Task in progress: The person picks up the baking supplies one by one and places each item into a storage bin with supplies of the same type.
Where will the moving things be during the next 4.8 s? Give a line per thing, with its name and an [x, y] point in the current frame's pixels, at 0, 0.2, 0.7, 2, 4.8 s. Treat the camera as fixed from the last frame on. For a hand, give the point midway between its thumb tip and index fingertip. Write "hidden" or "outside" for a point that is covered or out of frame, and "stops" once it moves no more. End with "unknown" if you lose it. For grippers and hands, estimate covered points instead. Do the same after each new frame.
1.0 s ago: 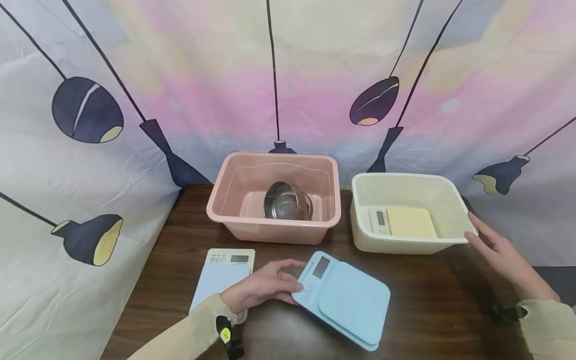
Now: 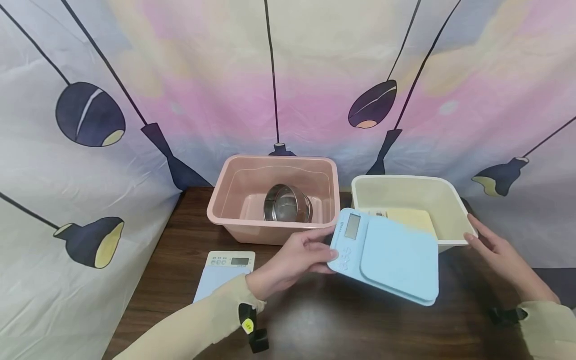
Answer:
light blue kitchen scale: [385, 256] [390, 247] [403, 219] [408, 209] [409, 221]
left hand: [332, 242] [337, 236] [355, 213] [378, 201] [385, 213]

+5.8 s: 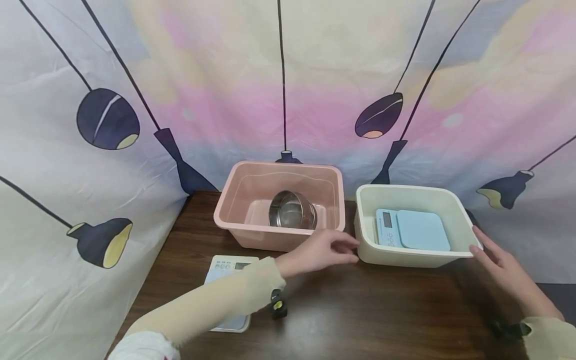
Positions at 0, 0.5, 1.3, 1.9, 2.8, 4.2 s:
white kitchen scale with pale lavender platform: [229, 272] [229, 272] [229, 272] [229, 291] [230, 293] [238, 296]
left hand: [352, 254] [307, 269] [249, 272] [220, 280] [218, 275] [221, 270]

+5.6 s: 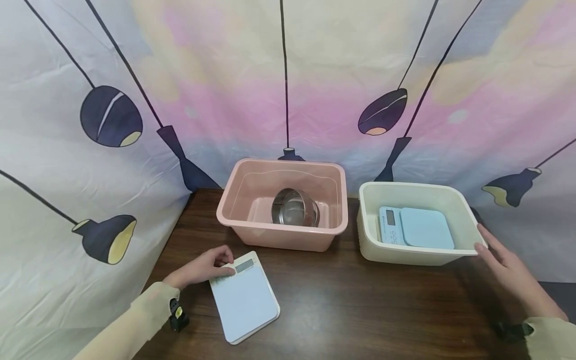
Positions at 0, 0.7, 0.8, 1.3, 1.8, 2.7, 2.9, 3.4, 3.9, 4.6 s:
white kitchen scale with pale lavender platform: [244, 297] [250, 302] [253, 303] [274, 299] [293, 297] [343, 293] [354, 295] [392, 266] [419, 226] [428, 209]
left hand: [226, 268] [227, 278] [228, 280] [246, 272] [263, 272] [303, 265] [314, 263] [346, 236] [371, 205] [388, 193]

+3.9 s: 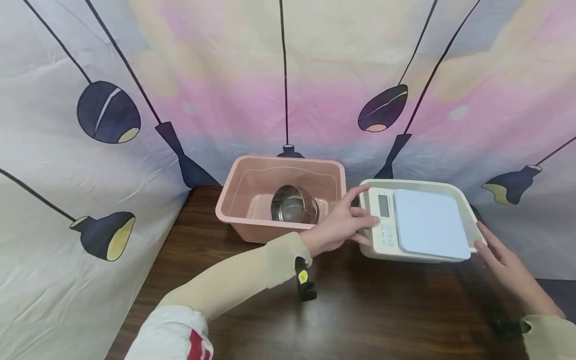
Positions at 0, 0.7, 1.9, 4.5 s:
white kitchen scale with pale lavender platform: [419, 224] [428, 207] [426, 219] hidden
left hand: [370, 203] [387, 190] [392, 204] unknown

